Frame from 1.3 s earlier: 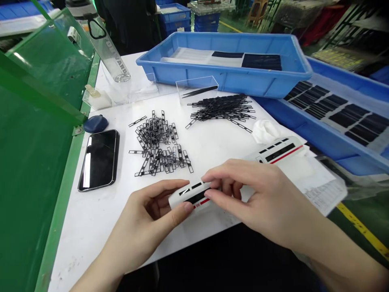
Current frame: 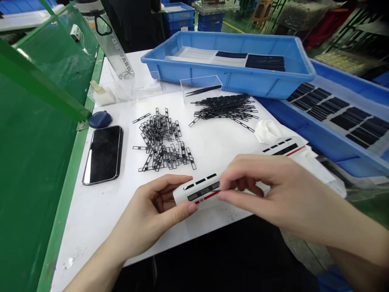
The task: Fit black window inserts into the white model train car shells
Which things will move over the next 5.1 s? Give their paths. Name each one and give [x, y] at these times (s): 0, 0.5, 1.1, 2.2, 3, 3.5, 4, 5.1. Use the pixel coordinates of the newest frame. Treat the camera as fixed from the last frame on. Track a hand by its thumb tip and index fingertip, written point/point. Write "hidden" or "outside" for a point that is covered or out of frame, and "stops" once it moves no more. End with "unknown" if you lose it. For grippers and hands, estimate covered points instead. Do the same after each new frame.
white model train car shell: [243, 169] [236, 168] [237, 169] [261, 139] [236, 116] [225, 109] [239, 114] [238, 115]
short dark window insert: [211, 193] [218, 188] [202, 191] [204, 192] [201, 184] [190, 191] [194, 203] [195, 200]
left hand: [199, 200]/[195, 180] [193, 195]/[188, 178] [194, 205]/[193, 180] [193, 202]/[188, 176] [197, 203]/[194, 176] stops
right hand: [220, 194]/[224, 198] [218, 190]/[225, 162] [217, 189]/[216, 182] [192, 199]/[199, 182] [191, 187]/[192, 180] [194, 172]/[188, 167] [195, 192]/[189, 177] [190, 192]/[190, 182]

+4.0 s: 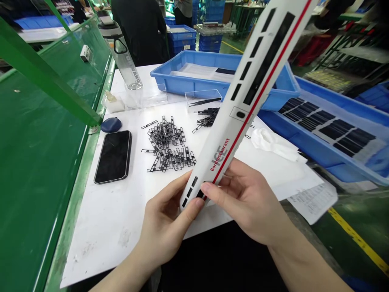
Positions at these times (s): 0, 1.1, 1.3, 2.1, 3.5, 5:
white model train car shell: [237, 122] [236, 122] [233, 123] [248, 146] [154, 122] [179, 133]
short dark window insert: [201, 193] [202, 191] [197, 190] hidden [184, 185] [193, 183]
left hand: [202, 198]/[200, 170] [203, 199]/[198, 171] [201, 195]/[199, 172] [197, 200]/[204, 179] [191, 187]/[179, 168] [197, 187]/[183, 167]
right hand: [202, 183]/[197, 172] [198, 185]/[198, 176] [196, 180]/[194, 177] [209, 201]/[224, 224] [189, 208]/[180, 202] [198, 200]/[185, 190]

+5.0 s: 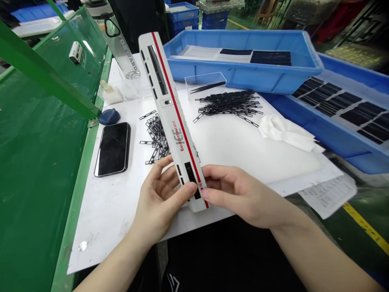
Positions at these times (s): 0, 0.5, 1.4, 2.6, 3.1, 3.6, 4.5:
white model train car shell: [173, 122] [176, 117] [166, 105] [213, 166] [194, 170] [190, 172] [204, 175]
left hand: [195, 181]/[181, 159] [200, 183]/[192, 156] [192, 181]/[183, 158] unknown
right hand: [196, 195]/[181, 184] [191, 212]/[181, 192] [191, 196]/[188, 198] [290, 150]/[269, 155] [285, 135]/[276, 135] [249, 118]/[242, 124] [269, 142]/[256, 149]

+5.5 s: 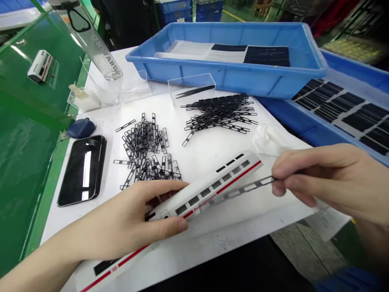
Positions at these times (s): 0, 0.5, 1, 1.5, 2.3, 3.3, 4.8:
white model train car shell: [176, 213] [176, 214] [174, 214] [183, 212] [186, 237] [174, 255] [183, 267]
long black window frame strip: [237, 192] [222, 195] [208, 196] [210, 191] [187, 190] [178, 212] [192, 225]
left hand: [189, 218]/[196, 188] [185, 225]/[200, 187] [189, 225]/[207, 189] [189, 208]/[200, 206] [198, 255]/[191, 207] [186, 263]/[180, 221] [187, 268]/[193, 222]
right hand: [276, 181]/[271, 181] [250, 185]/[248, 182] [235, 178]/[229, 177] [227, 172]/[224, 158] [183, 241]/[178, 226] [174, 240]/[160, 236] [187, 198]/[192, 203]

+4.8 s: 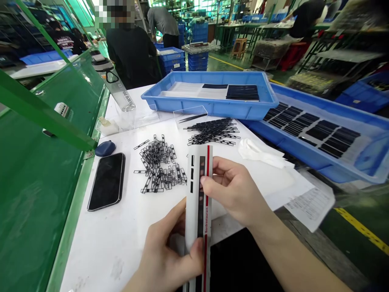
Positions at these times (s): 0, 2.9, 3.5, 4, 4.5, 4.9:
white model train car shell: [198, 223] hidden [188, 193] stops
long black window frame strip: [201, 199] hidden [211, 175] stops
long dark tinted window insert: hidden hidden hidden [224, 239] [204, 245] [187, 251]
white wiping cloth: [263, 154] [263, 154] [259, 155] [276, 197] [190, 271] [204, 269]
right hand: [197, 181]/[200, 181] [237, 95]/[232, 99] [251, 163]/[240, 159] [277, 182]/[274, 179] outside/[195, 287] outside/[209, 289]

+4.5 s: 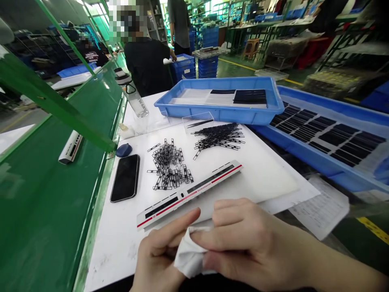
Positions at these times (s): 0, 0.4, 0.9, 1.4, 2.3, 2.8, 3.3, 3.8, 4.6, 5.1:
white model train car shell: [188, 194] [188, 194] [188, 194] [188, 194] [188, 194] [188, 194] [188, 194] [188, 194] [202, 196] [206, 182]
long black window frame strip: [210, 178] [210, 178] [210, 178] [210, 178] [210, 178] [210, 178] [210, 178] [210, 184] [211, 192] [213, 163]
long dark tinted window insert: [203, 230] [189, 233] [198, 219] [201, 210] [215, 192] [210, 175] [211, 175] [239, 181] [239, 162] [249, 153]
white wiping cloth: [191, 251] [206, 250] [221, 236] [250, 225] [253, 150] stops
left hand: [211, 249]/[197, 215] [187, 231]/[179, 218] [184, 214]/[169, 200] [162, 199]/[147, 190] [170, 184]/[161, 186] [178, 179]/[173, 173] [180, 181]/[183, 172] [209, 150]/[215, 137] [197, 206]/[196, 200] [208, 200]/[204, 179]
right hand: [203, 272]/[194, 258] [219, 264]/[205, 262] [233, 241]/[213, 232] [267, 230]/[245, 219] [252, 173]/[237, 160] [238, 166]/[236, 165] [243, 164]/[242, 162] [230, 185]/[226, 185] [219, 190]/[219, 183] [212, 187]/[213, 182]

